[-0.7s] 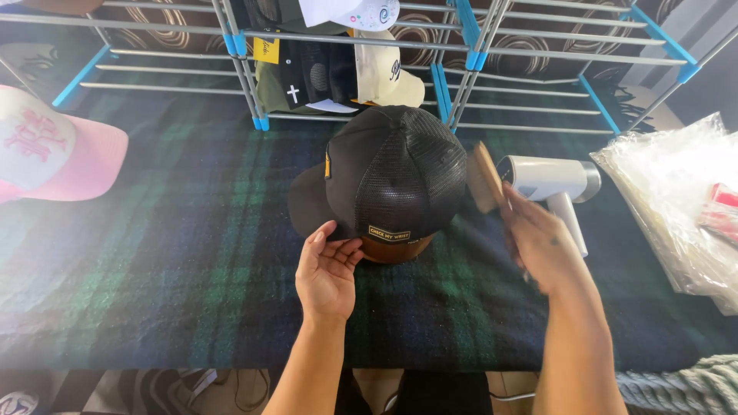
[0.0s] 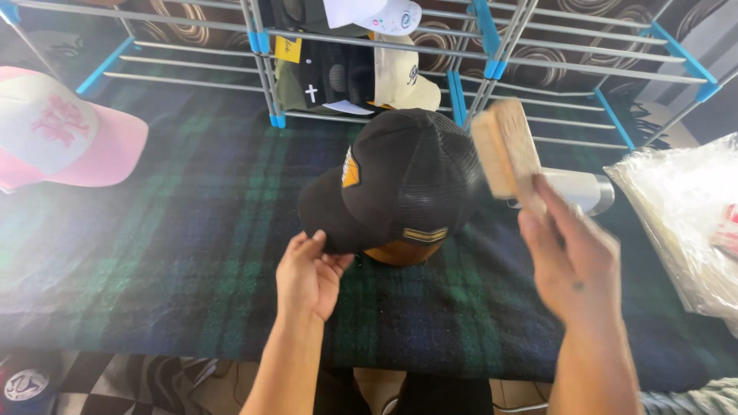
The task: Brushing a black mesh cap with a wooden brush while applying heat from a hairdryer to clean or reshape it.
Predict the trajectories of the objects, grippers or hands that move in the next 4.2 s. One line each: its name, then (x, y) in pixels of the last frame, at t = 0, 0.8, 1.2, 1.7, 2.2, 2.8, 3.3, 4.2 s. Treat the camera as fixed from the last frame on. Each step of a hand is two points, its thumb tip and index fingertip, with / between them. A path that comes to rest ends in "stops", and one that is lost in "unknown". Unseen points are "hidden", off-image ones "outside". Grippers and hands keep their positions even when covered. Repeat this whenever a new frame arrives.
black mesh cap with orange logo: (392, 182) (401, 197) (403, 198) (409, 202) stops
wooden brush: (512, 161) (405, 280) (445, 266) (483, 135) (415, 156) (350, 300) (416, 194) (371, 321)
left hand: (322, 233)/(312, 238) (337, 271)/(368, 288) (345, 277)/(380, 264) (353, 270)/(362, 246) (350, 272)/(362, 250) (298, 274)/(357, 265) (338, 269)/(363, 257) (309, 269)/(358, 253)
right hand: (524, 218)/(537, 182) (452, 307)/(432, 278) (461, 322)/(453, 294) (517, 184)/(510, 146) (452, 217)/(433, 176) (400, 320)/(374, 287) (466, 241)/(458, 218) (431, 336)/(405, 315)

